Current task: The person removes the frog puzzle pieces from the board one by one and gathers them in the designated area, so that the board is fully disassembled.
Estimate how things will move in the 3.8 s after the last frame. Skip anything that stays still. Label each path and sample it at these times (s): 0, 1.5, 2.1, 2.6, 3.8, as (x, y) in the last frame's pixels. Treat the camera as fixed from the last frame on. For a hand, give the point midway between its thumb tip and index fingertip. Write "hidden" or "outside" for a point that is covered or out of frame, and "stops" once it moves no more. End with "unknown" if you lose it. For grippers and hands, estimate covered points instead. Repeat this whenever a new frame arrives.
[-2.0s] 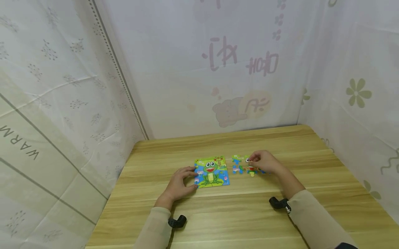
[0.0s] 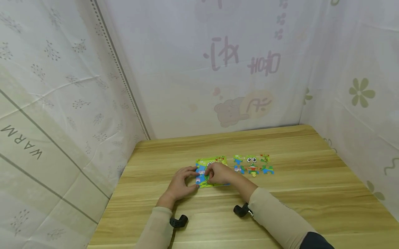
blue corner puzzle piece with lotus and frog leg: (201, 183) (202, 182) (203, 178) (210, 173) (231, 174)
right hand: (202, 182) (205, 178) (205, 176) (212, 173) (231, 174)

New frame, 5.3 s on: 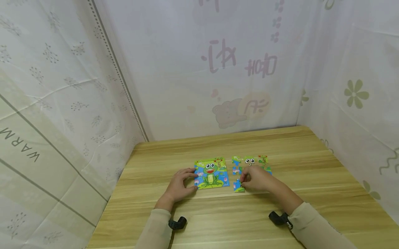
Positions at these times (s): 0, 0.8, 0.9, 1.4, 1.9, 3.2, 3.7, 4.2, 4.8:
right hand: (238, 186) (239, 186) (239, 186) (239, 185) (235, 181) (210, 177) (207, 182) stops

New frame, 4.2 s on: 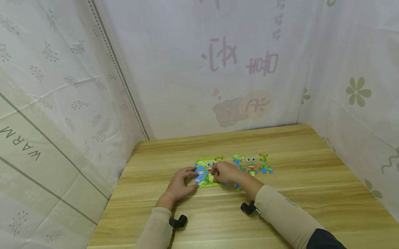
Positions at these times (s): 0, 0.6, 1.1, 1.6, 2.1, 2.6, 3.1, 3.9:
green frog belly puzzle piece: (212, 181) (212, 180) (212, 179) (212, 178) (212, 177) (214, 177) (219, 176) (235, 174)
right hand: (208, 181) (209, 180) (209, 179) (209, 178) (210, 176) (212, 175) (218, 173) (234, 171)

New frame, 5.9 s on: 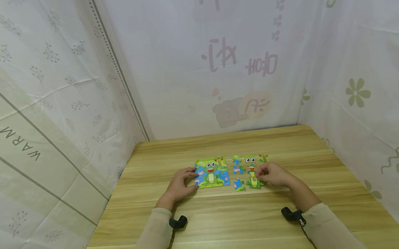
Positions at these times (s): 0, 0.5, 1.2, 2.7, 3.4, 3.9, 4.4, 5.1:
right hand: (255, 179) (255, 180) (255, 180) (234, 173) (222, 175) (217, 176) stops

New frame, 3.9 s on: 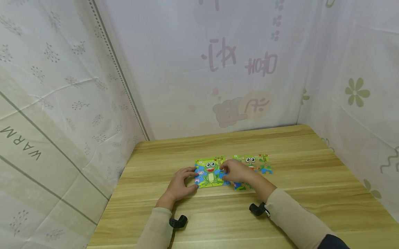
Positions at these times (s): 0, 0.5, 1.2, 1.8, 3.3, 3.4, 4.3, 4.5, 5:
blue corner puzzle piece with pond and lily pad: (223, 181) (223, 181) (223, 179) (223, 178) (242, 175) (246, 175) (265, 176) (268, 179) (271, 183)
right hand: (217, 176) (217, 178) (218, 177) (218, 173) (242, 169) (246, 170) (263, 173) (267, 175) (270, 180)

